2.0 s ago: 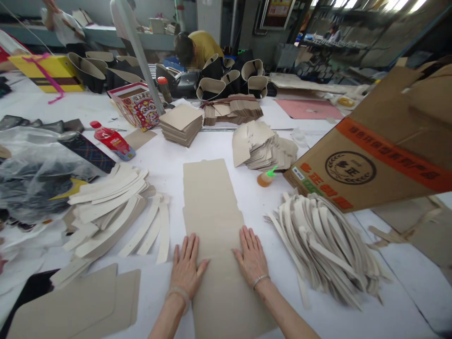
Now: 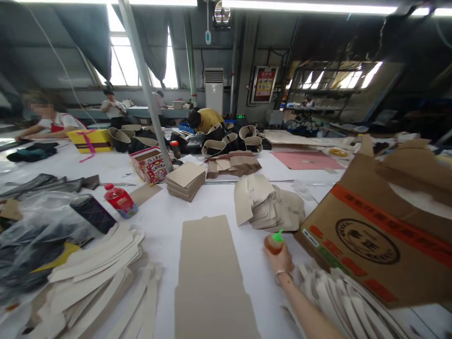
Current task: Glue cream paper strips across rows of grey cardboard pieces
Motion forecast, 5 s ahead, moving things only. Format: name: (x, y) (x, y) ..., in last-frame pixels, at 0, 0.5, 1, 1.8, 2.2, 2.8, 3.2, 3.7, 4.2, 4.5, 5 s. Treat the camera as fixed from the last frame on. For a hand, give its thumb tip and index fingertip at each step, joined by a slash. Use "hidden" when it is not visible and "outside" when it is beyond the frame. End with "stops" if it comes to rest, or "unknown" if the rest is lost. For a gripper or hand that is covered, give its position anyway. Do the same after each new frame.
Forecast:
amber glue bottle with green nozzle: (273, 244) (277, 248) (276, 271) stops
right hand: (266, 246)/(280, 242) (269, 249)/(278, 250) (275, 282)/(285, 277) (237, 278)/(235, 268) (238, 278)/(236, 269) (248, 306)/(243, 294) (248, 306)/(244, 291) outside/(246, 331) outside/(246, 331) outside/(243, 338) outside

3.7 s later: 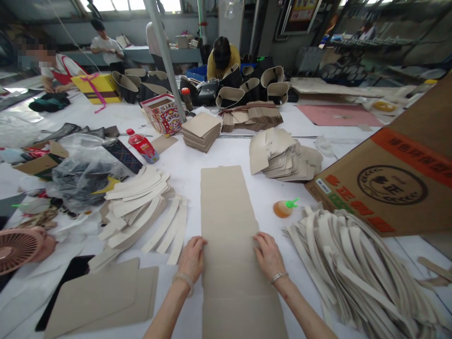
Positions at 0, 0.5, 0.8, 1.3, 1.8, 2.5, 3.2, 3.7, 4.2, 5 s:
amber glue bottle with green nozzle: (283, 208) (283, 208) (283, 208) (283, 208) (283, 208) (283, 208) (283, 208) (284, 209) (288, 223) outside
left hand: (199, 253)/(207, 245) (202, 259)/(205, 246) (213, 279)/(214, 257) (210, 278)/(213, 260) (208, 269)/(209, 253) (212, 243)/(209, 227) (211, 248)/(209, 232) (224, 239)/(227, 232) (224, 267)/(227, 256) outside/(227, 321)
right hand: (258, 248)/(254, 239) (252, 258)/(254, 240) (250, 261)/(251, 243) (249, 262)/(250, 244) (250, 262)/(251, 245) (249, 262)/(251, 244) (258, 256)/(262, 240) (277, 212)/(289, 204) (285, 225)/(287, 213) outside

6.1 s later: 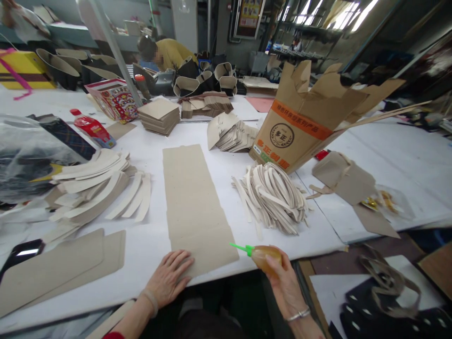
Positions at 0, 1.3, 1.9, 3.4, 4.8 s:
amber glue bottle with green nozzle: (267, 259) (249, 259) (246, 258) (246, 254) (205, 247)
left hand: (187, 279)/(195, 262) (187, 277)/(195, 261) (187, 276)/(195, 261) (187, 277)/(194, 261) (171, 275)/(177, 259)
right hand: (272, 256)/(272, 247) (246, 267)/(254, 249) (244, 264)/(249, 248) (249, 255)/(253, 247) (203, 251)/(215, 235)

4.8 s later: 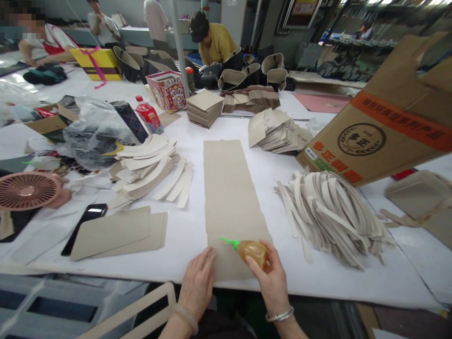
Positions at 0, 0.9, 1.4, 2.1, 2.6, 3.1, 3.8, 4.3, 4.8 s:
amber glue bottle with green nozzle: (252, 253) (245, 247) (268, 243) (290, 247) (290, 240) (277, 222) (283, 224) (282, 224) (277, 224)
left hand: (210, 270)/(216, 256) (208, 255)/(213, 239) (209, 254)/(213, 239) (212, 254)/(212, 240) (211, 251)/(210, 237) (210, 229)/(213, 215) (235, 224)/(242, 215) (226, 223)/(232, 214) (211, 225)/(211, 221)
right hand: (250, 257)/(261, 242) (242, 252)/(246, 235) (267, 246)/(278, 234) (286, 251)/(296, 237) (294, 240)/(299, 235) (273, 224)/(285, 214) (279, 224)/(293, 217) (279, 226)/(291, 217) (274, 227)/(282, 215)

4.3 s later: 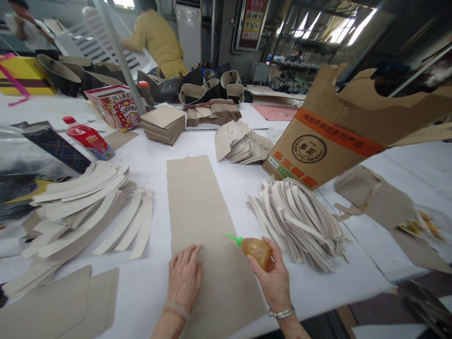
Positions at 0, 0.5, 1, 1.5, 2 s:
amber glue bottle with green nozzle: (256, 252) (250, 253) (250, 254) (221, 260) (205, 260)
left hand: (196, 264)/(202, 249) (178, 272)/(179, 264) (178, 272)/(179, 264) (176, 274)/(177, 266) (174, 276)/(175, 268)
right hand: (252, 257)/(263, 240) (248, 259)/(254, 241) (246, 258)/(256, 240) (219, 267)/(228, 244) (203, 267)/(207, 245)

